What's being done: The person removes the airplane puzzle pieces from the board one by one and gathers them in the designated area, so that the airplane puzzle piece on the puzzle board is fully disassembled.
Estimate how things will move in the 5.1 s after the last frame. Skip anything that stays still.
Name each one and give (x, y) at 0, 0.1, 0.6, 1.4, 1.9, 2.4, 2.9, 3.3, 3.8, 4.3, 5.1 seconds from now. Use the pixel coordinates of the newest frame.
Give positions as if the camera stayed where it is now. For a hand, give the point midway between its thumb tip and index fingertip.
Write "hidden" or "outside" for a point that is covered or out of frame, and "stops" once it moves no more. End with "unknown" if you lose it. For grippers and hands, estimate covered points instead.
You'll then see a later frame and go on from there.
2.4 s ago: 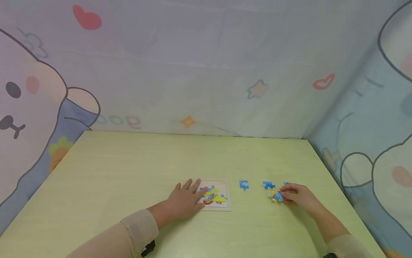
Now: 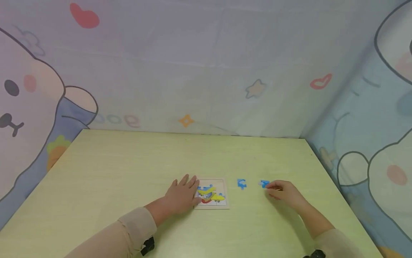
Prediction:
yellow and blue puzzle piece with tabs: (211, 191) (211, 191) (211, 191) (211, 191) (212, 191) (212, 190) (216, 190) (226, 190) (243, 193) (257, 195) (268, 198)
right hand: (261, 186) (254, 186) (219, 185) (212, 185) (212, 186) (212, 184) (217, 183) (227, 183) (242, 186) (255, 189) (265, 192)

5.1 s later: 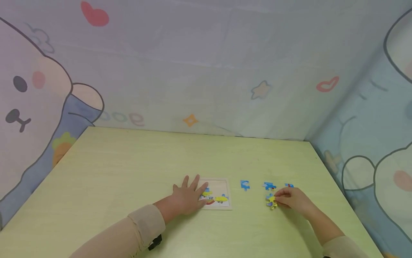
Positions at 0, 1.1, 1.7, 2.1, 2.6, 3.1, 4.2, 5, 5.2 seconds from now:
blue puzzle piece with yellow wing: (207, 193) (207, 193) (207, 193) (207, 193) (207, 193) (207, 193) (206, 191) (224, 189) (231, 189)
right hand: (268, 194) (271, 194) (252, 187) (225, 185) (208, 188) (208, 188) (207, 184) (224, 182) (231, 182)

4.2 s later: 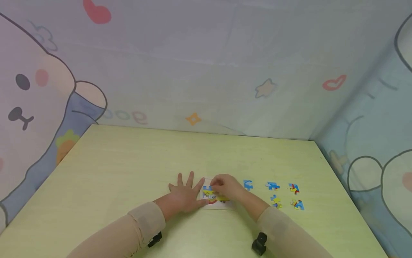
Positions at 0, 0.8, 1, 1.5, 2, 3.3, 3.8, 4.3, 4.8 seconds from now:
blue puzzle piece with yellow wing: (209, 191) (227, 188) (234, 188) (247, 192) (252, 198) stops
right hand: (209, 183) (227, 181) (234, 181) (246, 185) (250, 191) (236, 189) (222, 194) (225, 195) (227, 195)

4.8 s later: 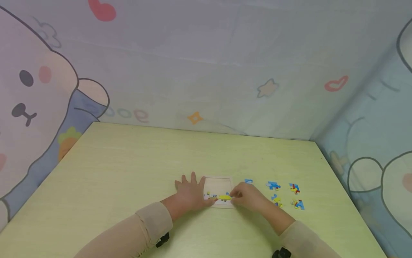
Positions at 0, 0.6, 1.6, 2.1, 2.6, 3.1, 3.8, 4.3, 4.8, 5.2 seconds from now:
white puzzle corner with yellow wing: (227, 199) (227, 198) (246, 200) (265, 205) (281, 206) (293, 209) (298, 217) (301, 218) stops
right hand: (227, 194) (227, 192) (246, 192) (263, 197) (279, 199) (290, 202) (295, 207) (297, 209) stops

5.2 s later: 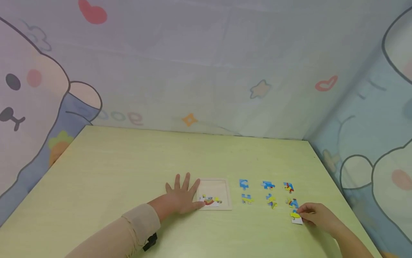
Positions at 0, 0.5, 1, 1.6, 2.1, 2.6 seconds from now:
right hand: (292, 209) (280, 199) (233, 192) (215, 196) (215, 196) unknown

